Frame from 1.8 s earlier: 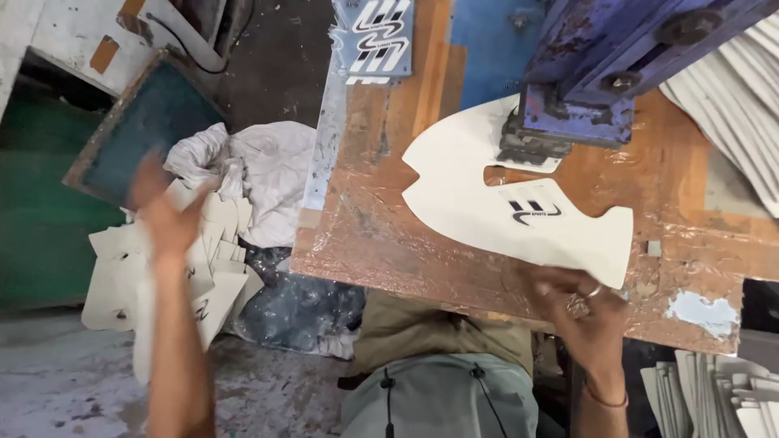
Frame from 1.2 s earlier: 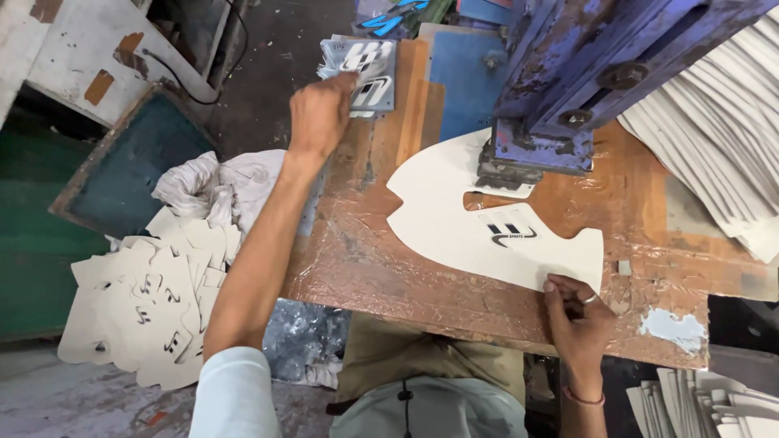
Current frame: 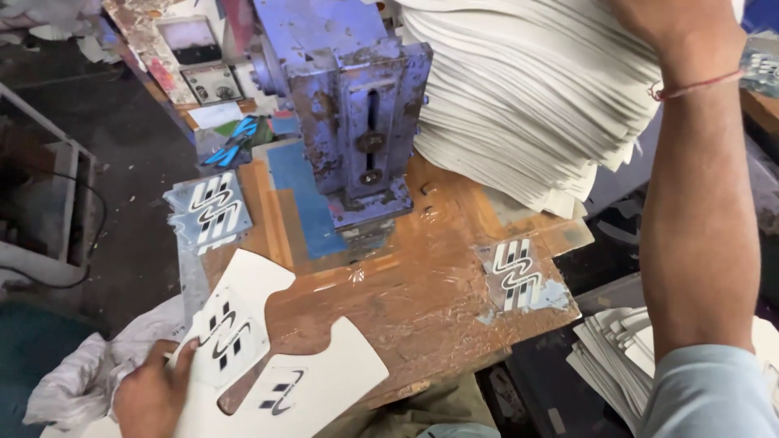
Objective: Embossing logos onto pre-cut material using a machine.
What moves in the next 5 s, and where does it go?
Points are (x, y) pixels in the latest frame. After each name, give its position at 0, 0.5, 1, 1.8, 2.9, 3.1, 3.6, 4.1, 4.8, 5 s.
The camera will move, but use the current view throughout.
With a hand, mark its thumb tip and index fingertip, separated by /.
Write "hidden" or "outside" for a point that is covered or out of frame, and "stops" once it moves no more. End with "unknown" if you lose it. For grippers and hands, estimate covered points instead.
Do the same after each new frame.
white shoe upper cutout: (262, 377) (243, 394) (228, 392) stops
white shoe upper cutout: hidden (719, 115) (364, 352) (360, 287) (344, 266) (343, 270) (357, 292) stops
clear logo transfer film: (515, 275) (515, 275) (515, 275) (515, 275) (358, 287) (366, 279) (377, 244) stops
left hand: (198, 342)/(179, 345) (306, 308)/(284, 268) (380, 341)/(347, 278) (352, 257)/(321, 216) (361, 293)/(350, 256) (359, 290)/(347, 255) (366, 284)/(341, 248) stops

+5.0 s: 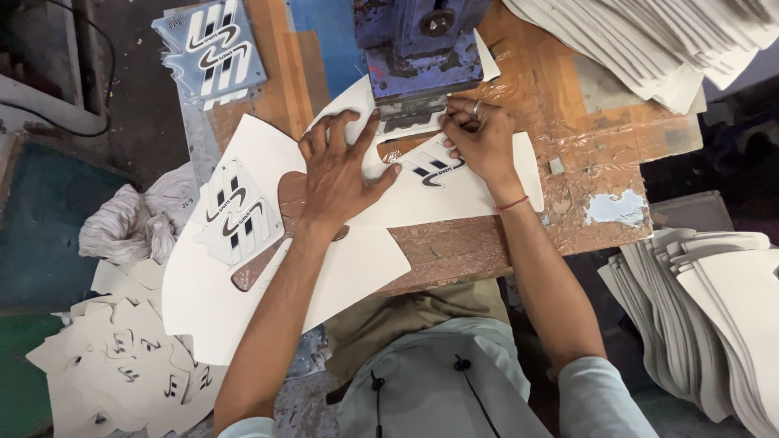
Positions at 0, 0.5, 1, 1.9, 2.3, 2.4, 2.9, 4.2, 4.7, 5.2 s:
white shoe upper cutout: (237, 277) (237, 277) (292, 318) (256, 307) (185, 333) (143, 350) (103, 366) stops
white shoe upper cutout: (389, 183) (376, 181) (376, 181) (376, 181) (376, 181) (376, 181) (376, 172) (248, 254) (233, 260) (233, 260)
white shoe upper cutout: hidden hidden hidden hidden hidden hidden hidden hidden (385, 220) (376, 171)
clear logo transfer film: (235, 215) (235, 215) (269, 251) (406, 279) (478, 231) (494, 220) (573, 167) (592, 179) stops
clear logo transfer film: (411, 122) (413, 128) (413, 128) (413, 128) hidden hidden hidden (232, 198) stops
left hand: (397, 171)/(373, 119) (331, 176)/(302, 130) (256, 251)/(225, 245) (366, 298)/(349, 269) (165, 352)/(124, 340) (125, 364)/(59, 371) (332, 115)/(293, 75) (308, 215)/(270, 162) (368, 199)/(357, 153) (377, 137)/(334, 76)
right hand: (443, 119)/(445, 105) (473, 156)/(476, 132) (372, 241)/(366, 223) (431, 287)/(418, 262) unknown

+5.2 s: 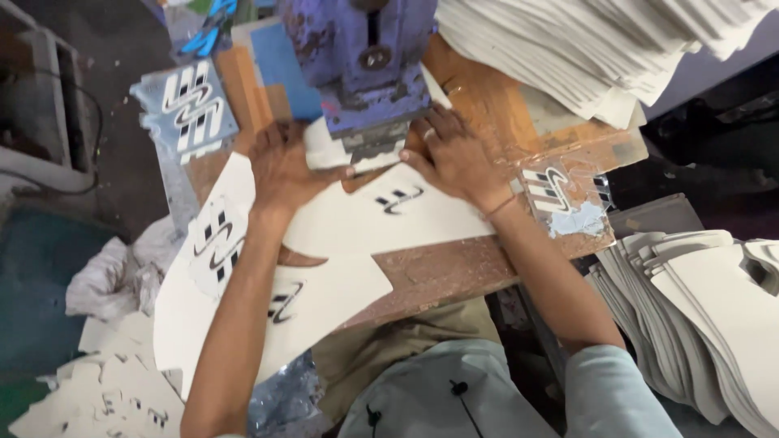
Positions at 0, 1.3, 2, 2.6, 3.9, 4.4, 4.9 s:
white shoe upper cutout: (353, 207) (344, 188) (349, 204) (342, 213) (344, 216) stops
clear logo transfer film: (557, 195) (346, 221) (373, 168) (367, 161) (375, 159) stops
left hand: (351, 175)/(305, 123) (359, 215)/(346, 170) (367, 216)/(348, 180) (365, 215)/(319, 166) (366, 210)/(338, 163) (367, 211)/(339, 166) (338, 208)/(312, 161)
right hand: (405, 157)/(419, 119) (374, 208)/(367, 188) (408, 157)/(404, 145) (401, 147)/(403, 146) (409, 148)/(409, 132) (406, 149)/(406, 134) (412, 155)/(414, 136)

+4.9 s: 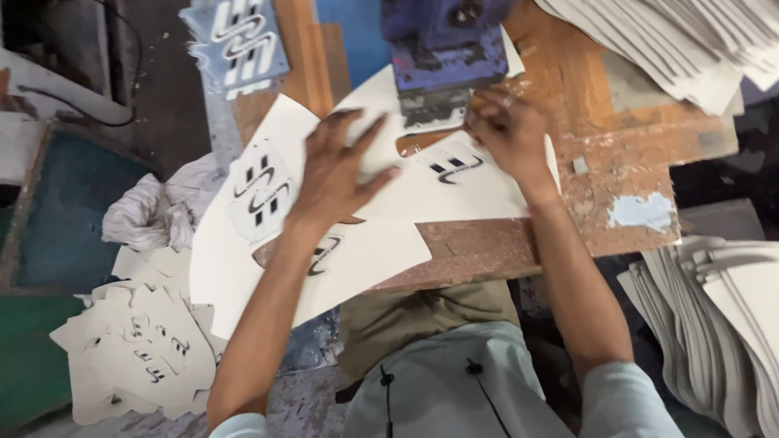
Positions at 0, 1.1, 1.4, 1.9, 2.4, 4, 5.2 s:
white shoe upper cutout: (258, 253) (298, 291) (290, 281) (144, 338) (117, 358) stops
white shoe upper cutout: (402, 176) (395, 177) (395, 177) (395, 177) (395, 177) (274, 242) (252, 259)
clear logo transfer film: (435, 118) hidden hidden hidden hidden (278, 191) (262, 192)
clear logo transfer film: (259, 191) (320, 397) (418, 268) (515, 223) (623, 172) stops
left hand: (390, 168)/(369, 115) (325, 370)/(324, 376) (355, 283)/(314, 235) (86, 357)/outside (417, 319)/(447, 270) (316, 194)/(278, 143) (410, 130)/(369, 75)
right hand: (474, 120)/(479, 99) (295, 225)/(282, 206) (446, 263)/(440, 268) unknown

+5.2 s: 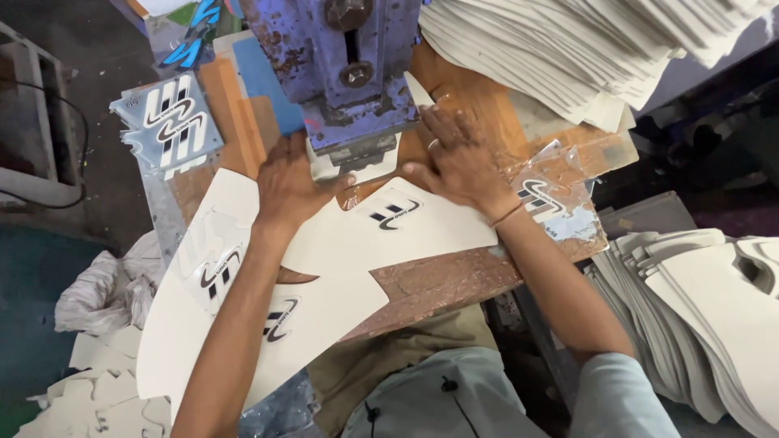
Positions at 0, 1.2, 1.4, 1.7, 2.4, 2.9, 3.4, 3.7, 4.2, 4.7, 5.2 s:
white shoe upper cutout: (225, 316) (225, 316) (225, 316) (225, 316) (225, 316) (225, 316) (240, 320) (266, 347) (288, 307) (242, 351) outside
white shoe upper cutout: (353, 225) (316, 230) (315, 235) (312, 238) (325, 234) (335, 234) (303, 240) stops
clear logo transfer film: (213, 258) (213, 258) (213, 258) (213, 258) (213, 258) (213, 258) (212, 271) (236, 312) (336, 314) hidden hidden
clear logo transfer film: (545, 192) (356, 184) (374, 159) (373, 161) (368, 166) stops
left hand: (351, 181)/(305, 137) (357, 224)/(338, 187) (356, 224)/(337, 184) (355, 220)/(323, 170) (356, 217)/(329, 174) (355, 218)/(330, 174) (216, 242)/(159, 220) (211, 288)/(190, 284) (242, 233)/(272, 217) (220, 346)/(162, 301) (83, 328)/outside
right hand: (405, 166)/(419, 120) (383, 175)/(374, 169) (402, 137)/(395, 135) (400, 150)/(398, 137) (402, 154)/(397, 136) (403, 154)/(396, 138) (431, 198)/(428, 179) (331, 287)/(317, 252) (353, 314)/(350, 304) outside (397, 300)/(387, 285)

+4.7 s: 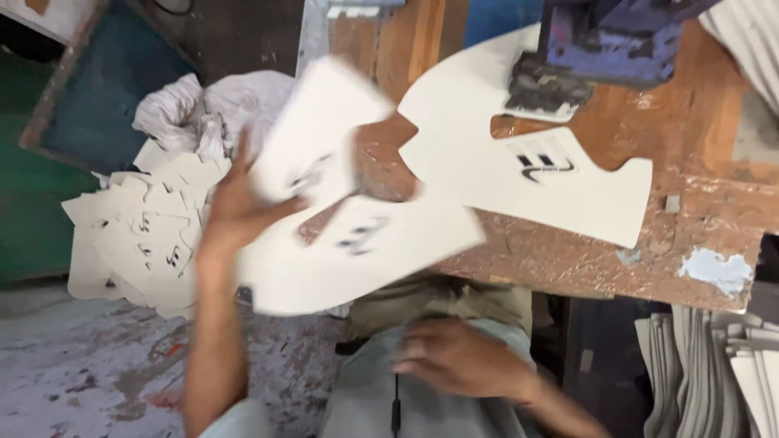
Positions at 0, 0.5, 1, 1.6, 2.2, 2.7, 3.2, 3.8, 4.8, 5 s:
white shoe upper cutout: (323, 225) (109, 281) (189, 236) stops
white shoe upper cutout: (481, 152) (481, 152) (481, 152) (476, 152) (355, 185) (335, 188) (308, 189) stops
white shoe upper cutout: hidden hidden hidden hidden hidden outside (517, 213) (491, 157) (482, 148) (490, 124)
clear logo transfer film: (538, 107) (538, 107) (538, 107) (538, 107) (360, 125) (343, 125) stops
clear logo transfer film: hidden outside outside (688, 214) (728, 212) (728, 212) (728, 212) (728, 212) (644, 184) (478, 154)
left hand: (305, 210)/(270, 141) (183, 131)/(115, 96) outside (500, 53)/(477, 20) (332, 117)/(311, 103) (445, 133)/(446, 75) (510, 207)/(494, 116) (511, 112)/(479, 38) (494, 158)/(501, 103) (488, 157)/(503, 104)
right hand: (410, 371)/(405, 364) (510, 254)/(507, 235) (553, 218)/(558, 209) (701, 236)/(717, 217) unknown

